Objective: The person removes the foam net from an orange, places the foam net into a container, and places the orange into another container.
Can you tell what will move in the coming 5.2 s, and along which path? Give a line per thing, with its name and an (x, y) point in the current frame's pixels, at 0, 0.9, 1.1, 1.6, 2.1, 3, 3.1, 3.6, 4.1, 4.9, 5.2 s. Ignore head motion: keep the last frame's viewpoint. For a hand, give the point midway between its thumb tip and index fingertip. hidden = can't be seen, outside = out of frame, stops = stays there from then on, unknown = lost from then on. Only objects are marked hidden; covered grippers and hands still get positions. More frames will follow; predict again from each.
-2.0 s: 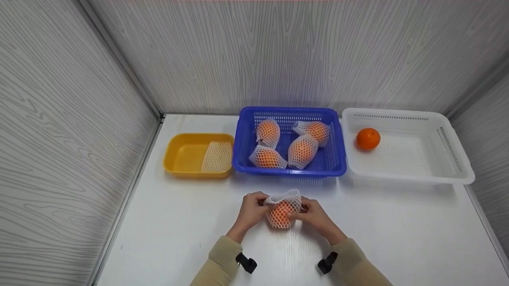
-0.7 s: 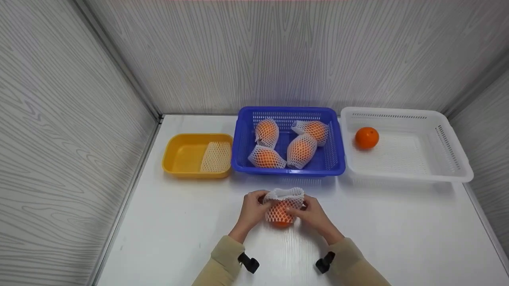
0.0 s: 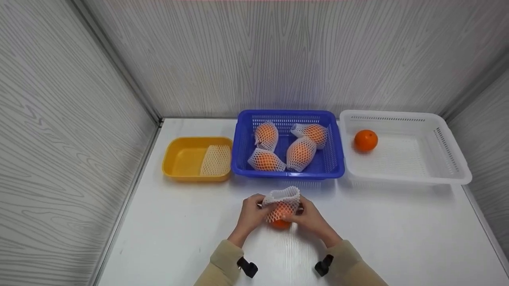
white foam net: (282, 203) (270, 192) (261, 187) (220, 170) (200, 160) (191, 155) (191, 155) (191, 156) (190, 158) stops
left hand: (272, 199) (261, 188) (252, 186) (211, 167) (187, 155) (179, 148) (180, 149) (180, 150) (186, 159) (194, 157) (199, 156)

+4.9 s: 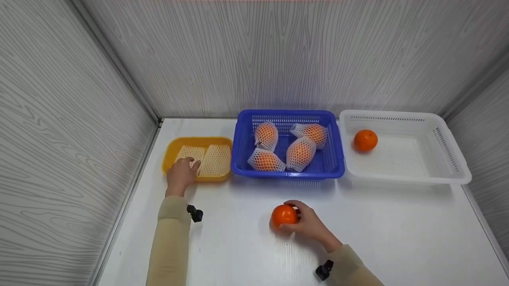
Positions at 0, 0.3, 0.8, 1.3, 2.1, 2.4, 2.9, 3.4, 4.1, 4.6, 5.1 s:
orange: (284, 217) (288, 212) (296, 202) (315, 186) (347, 164) (361, 151) (377, 141) (387, 140) (388, 150) (392, 156) (399, 150)
left hand: (194, 157) (198, 156) (211, 157) (234, 162) (265, 173) (278, 178) (301, 181) (314, 182) stops
right hand: (279, 209) (283, 204) (292, 192) (312, 176) (344, 153) (360, 140) (376, 126) (385, 127) (391, 138) (388, 145) unknown

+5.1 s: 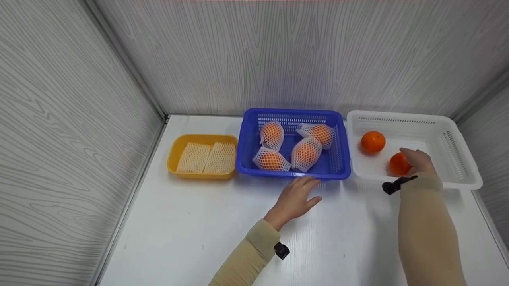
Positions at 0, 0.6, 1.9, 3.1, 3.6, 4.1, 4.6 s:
orange: (409, 153) (420, 143) stops
left hand: (317, 185) (311, 185) (264, 151) (273, 150) (272, 156) (266, 155) (265, 153)

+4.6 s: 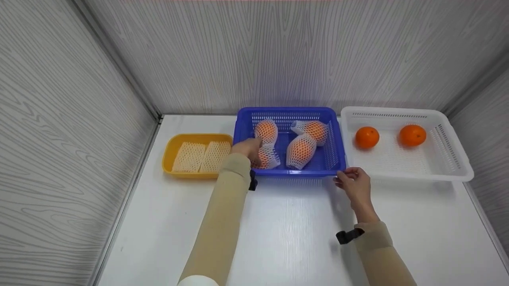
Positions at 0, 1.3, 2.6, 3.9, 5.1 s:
orange: (259, 158) (258, 154) (274, 180) (288, 205) (290, 214)
white foam net: (265, 157) (264, 152) (274, 180) (289, 205) (291, 211)
left hand: (260, 152) (262, 142) (270, 178) (282, 200) (284, 204)
right hand: (337, 167) (338, 167) (327, 175) (295, 196) (293, 204)

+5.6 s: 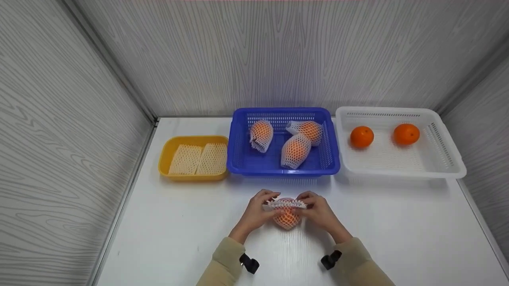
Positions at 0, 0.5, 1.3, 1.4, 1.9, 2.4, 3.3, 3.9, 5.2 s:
white foam net: (286, 211) (287, 211) (288, 210) (288, 211) (288, 209) (288, 206) (285, 201) (266, 181) (206, 152)
left hand: (279, 200) (278, 202) (279, 201) (279, 201) (277, 200) (279, 201) (274, 192) (256, 181) (194, 146)

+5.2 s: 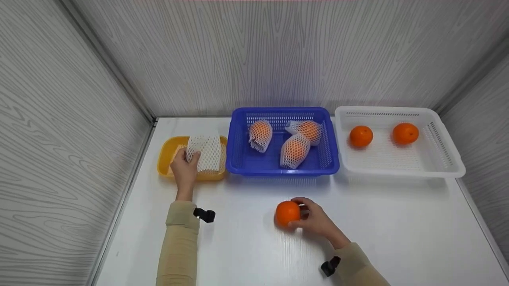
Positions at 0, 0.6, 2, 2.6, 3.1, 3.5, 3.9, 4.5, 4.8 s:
orange: (288, 214) (288, 214) (288, 214) (295, 207) (304, 196) (315, 184) (330, 168) (352, 148) (365, 139)
left hand: (193, 146) (201, 149) (218, 163) (217, 156) (219, 156) (227, 158) (243, 163) (267, 174) (276, 178)
right hand: (286, 207) (286, 208) (287, 208) (293, 199) (302, 189) (313, 176) (329, 160) (352, 140) (363, 130)

